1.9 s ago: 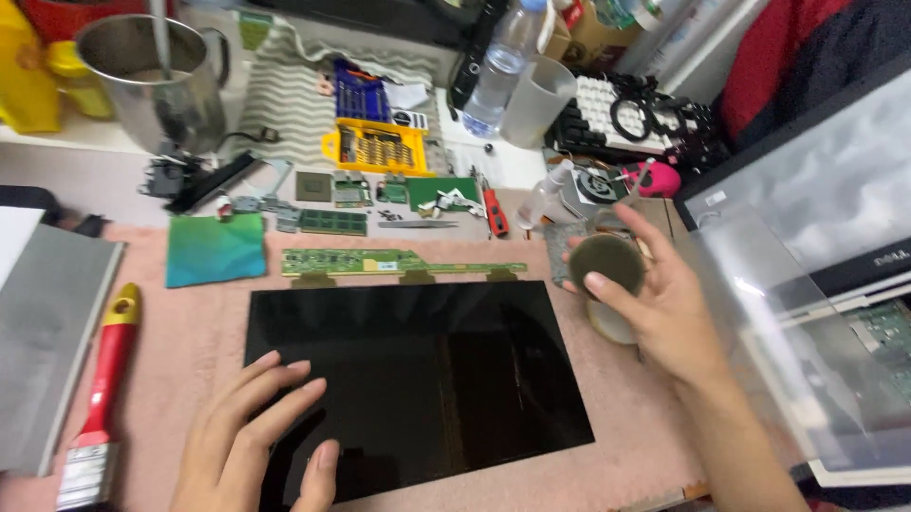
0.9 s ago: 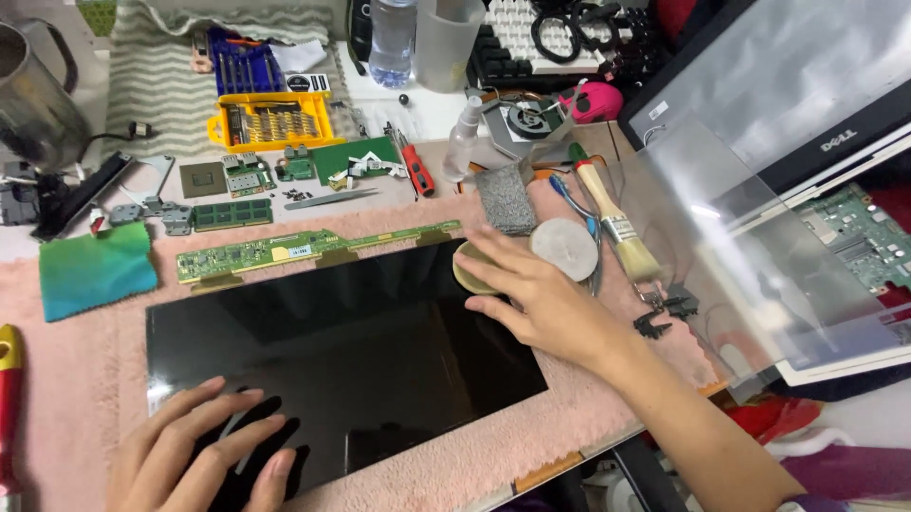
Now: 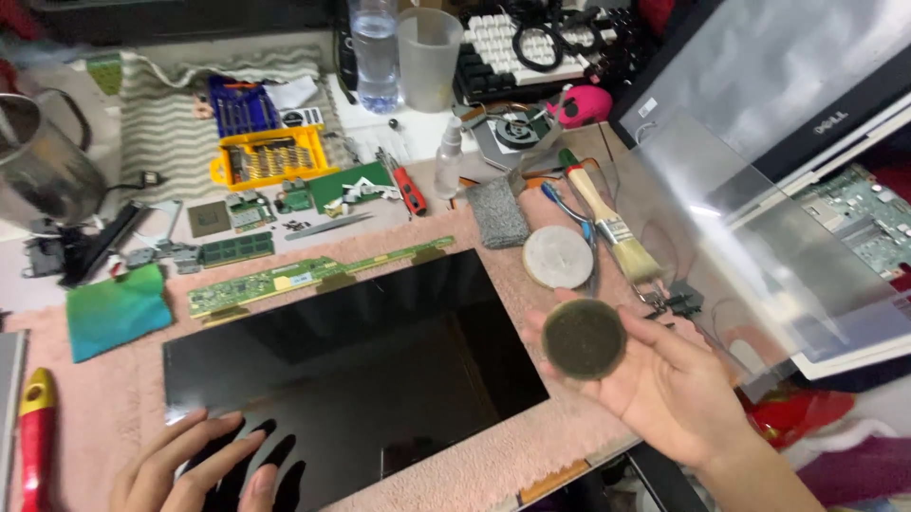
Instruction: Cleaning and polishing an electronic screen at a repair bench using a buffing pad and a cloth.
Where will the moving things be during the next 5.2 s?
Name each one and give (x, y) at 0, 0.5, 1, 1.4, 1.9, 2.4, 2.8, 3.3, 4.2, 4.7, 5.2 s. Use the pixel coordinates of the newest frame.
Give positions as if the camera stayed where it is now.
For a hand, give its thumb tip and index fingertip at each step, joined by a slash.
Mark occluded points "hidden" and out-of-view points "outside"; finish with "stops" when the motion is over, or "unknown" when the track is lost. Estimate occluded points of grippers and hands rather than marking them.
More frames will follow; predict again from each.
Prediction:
round dark olive buffing pad: (584, 338) (422, 334) (179, 388) (167, 387) (169, 382) (178, 378) (198, 383) (217, 376) (206, 422) outside outside
left hand: (263, 449)/(258, 425) (209, 488)/(206, 454) outside/(174, 487) outside/(174, 475) outside/(160, 461) outside/(144, 460) outside/(148, 458) outside/(138, 459) outside/(88, 473) outside/(98, 473) outside/(106, 480)
right hand: (624, 312)/(558, 299) (408, 383)/(399, 286) (188, 408)/(174, 347) (177, 424)/(140, 391) (166, 418)/(128, 375) (172, 419)/(151, 387) (200, 422)/(172, 397) (214, 406)/(184, 392) (191, 468)/(169, 437) outside outside

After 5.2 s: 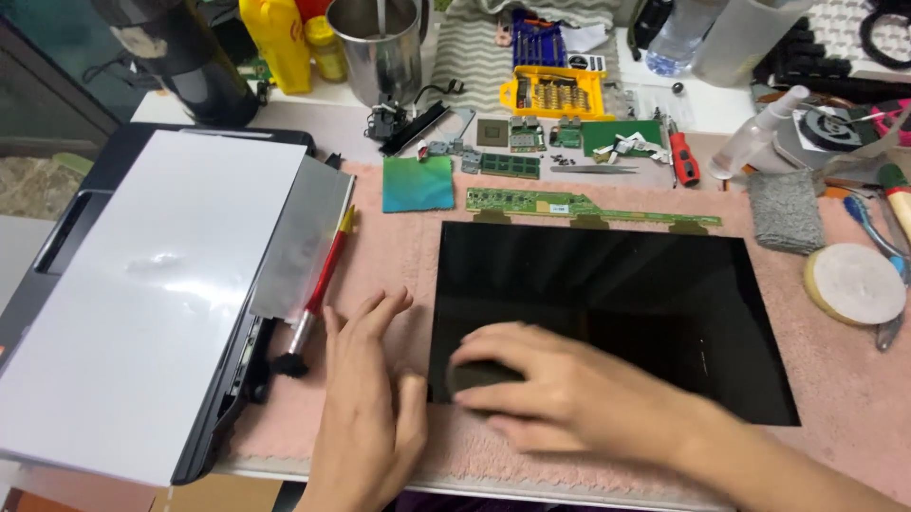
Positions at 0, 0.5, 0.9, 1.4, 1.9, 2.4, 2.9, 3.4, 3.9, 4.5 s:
round dark olive buffing pad: (484, 381) (525, 347) (528, 335) (500, 289) (481, 286) (496, 294) (564, 286) (567, 276) (535, 338) (587, 366)
left hand: (403, 372)/(406, 304) (414, 374)/(418, 301) (429, 378)/(432, 303) (475, 398)/(437, 297) (476, 402)/(433, 297) (476, 402)/(433, 296) (478, 402)/(436, 296) (477, 396)/(442, 291) (506, 404)/(463, 284) (506, 406)/(461, 274)
right hand: (488, 426)/(461, 402) (534, 393)/(503, 365) (535, 380)/(503, 351) (501, 326)/(474, 301) (483, 317)/(455, 297) (502, 331)/(470, 308) (565, 318)/(536, 295) (561, 305)/(535, 281) (536, 371)/(506, 352) (597, 403)/(557, 385)

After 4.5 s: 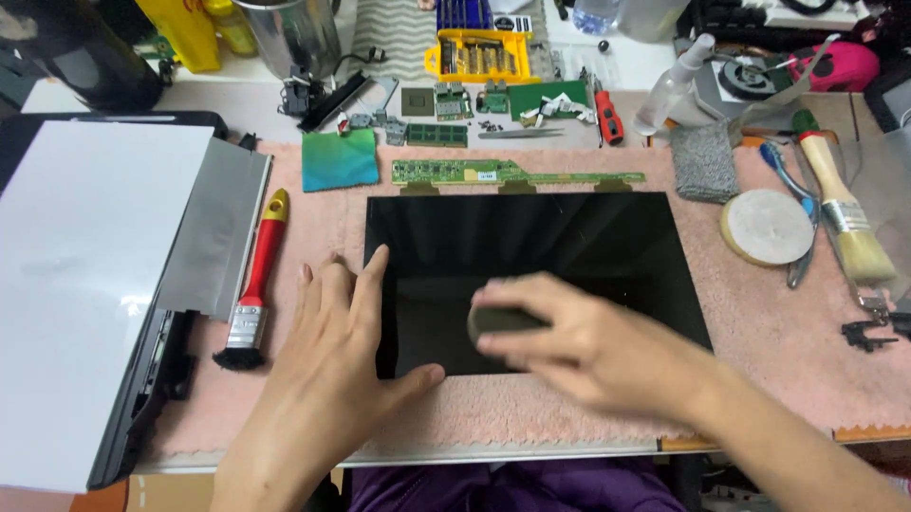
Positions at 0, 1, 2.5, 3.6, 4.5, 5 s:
round dark olive buffing pad: (505, 327) (508, 269) (549, 266) (522, 277) (556, 281) (545, 257)
left hand: (439, 374)/(380, 247) (438, 378)/(388, 258) (443, 368)/(410, 279) (436, 374)/(408, 281) stops
right hand: (517, 361)/(477, 348) (508, 304)/(477, 291) (548, 296)/(521, 281) (521, 310)/(493, 292) (556, 311)/(529, 289) (546, 291)/(517, 270)

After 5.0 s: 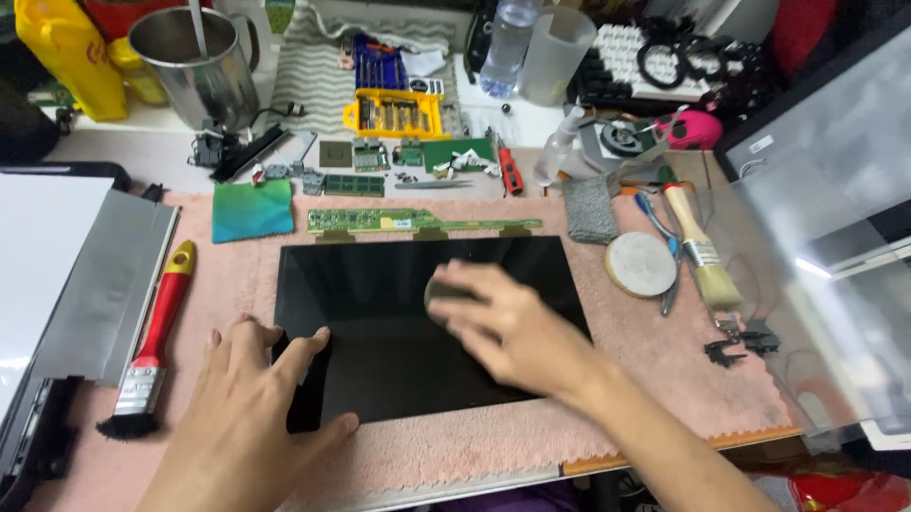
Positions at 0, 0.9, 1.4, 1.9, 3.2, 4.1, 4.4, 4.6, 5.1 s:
round dark olive buffing pad: (454, 297) (494, 289) (513, 331) (541, 368) (531, 274) (299, 275) (298, 272) (296, 274) (307, 273)
left hand: (353, 424)/(323, 328) (358, 407)/(319, 331) (346, 416)/(317, 330) (341, 421)/(315, 333) (355, 377)/(328, 314) (267, 314)/(252, 282) (268, 313)/(249, 275) (269, 315)/(252, 272) (272, 315)/(257, 269)
right hand: (456, 329)/(429, 310) (491, 319)/(461, 298) (512, 358)/(485, 341) (544, 400)/(513, 380) (513, 295)/(502, 271) (294, 300)/(268, 277) (289, 292)/(270, 254) (288, 290)/(269, 256) (302, 295)/(282, 257)

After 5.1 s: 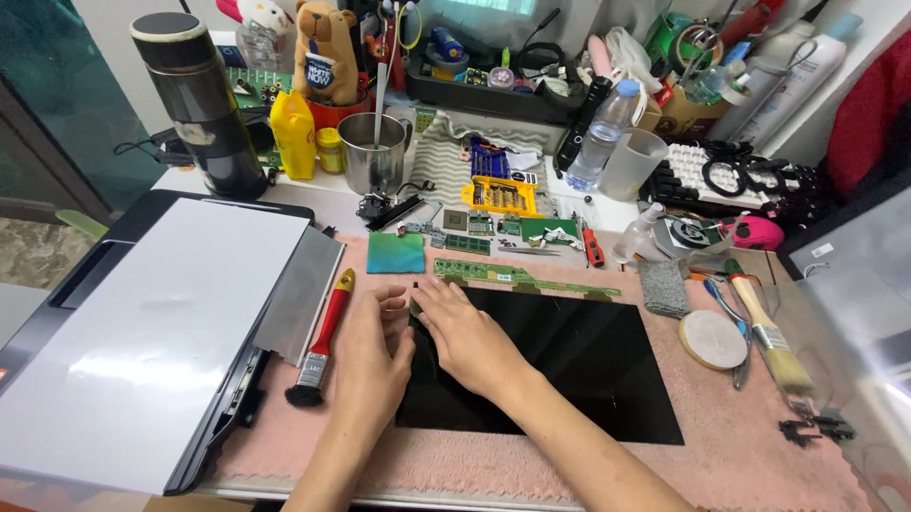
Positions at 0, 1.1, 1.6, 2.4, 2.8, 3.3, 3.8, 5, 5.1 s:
round dark olive buffing pad: (428, 304) (624, 320) (583, 312) (423, 317) (444, 326) (640, 340) (659, 342) (431, 355) (469, 356)
left hand: (403, 331)/(401, 293) (402, 334)/(400, 298) (383, 319)/(396, 296) (377, 309)/(386, 288) (388, 310)/(390, 295) (434, 339)/(404, 298) (437, 352)/(417, 293) (427, 411)/(407, 300) (425, 412)/(407, 304)
right hand: (424, 320)/(411, 290) (618, 334)/(612, 301) (551, 327)/(559, 292) (403, 335)/(389, 312) (439, 350)/(423, 314) (631, 355)/(621, 322) (670, 346)/(666, 316) (435, 383)/(404, 358) (464, 379)/(440, 353)

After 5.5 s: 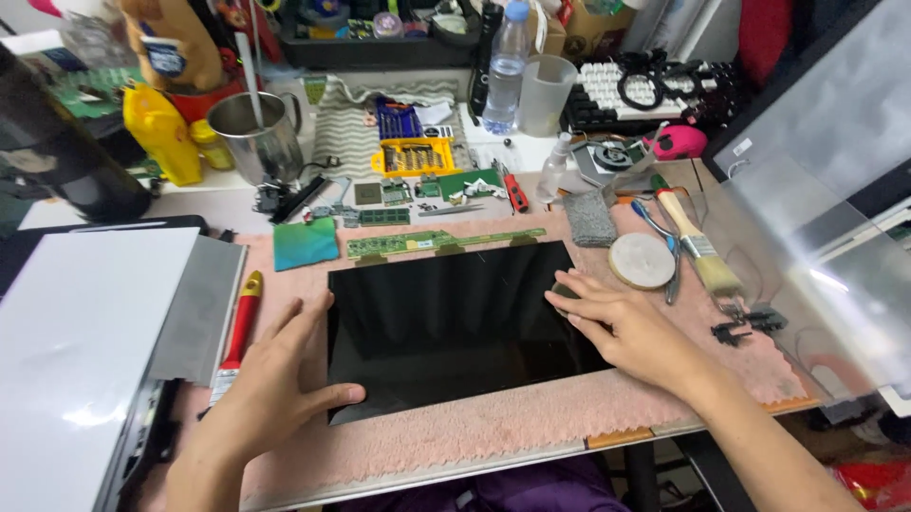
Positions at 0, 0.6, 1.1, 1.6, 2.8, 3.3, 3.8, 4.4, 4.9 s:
round dark olive buffing pad: (572, 299) (344, 381) (532, 335) (536, 334) (610, 349) (569, 258) (611, 351) (687, 320) (667, 330)
left hand: (361, 392)/(327, 295) (331, 332)/(331, 296) (334, 335)/(330, 298) (340, 333)/(333, 298) (337, 340)/(327, 301) (431, 359)/(430, 349) (482, 392)/(475, 391) (477, 375)/(476, 373) (488, 382)/(478, 383)
right hand: (573, 321)/(543, 295) (345, 413)/(314, 399) (533, 356)/(506, 337) (525, 351)/(509, 308) (600, 372)/(581, 360) (555, 265)/(546, 245) (594, 374)/(579, 348) (713, 307)/(681, 292) (659, 297)/(647, 293)

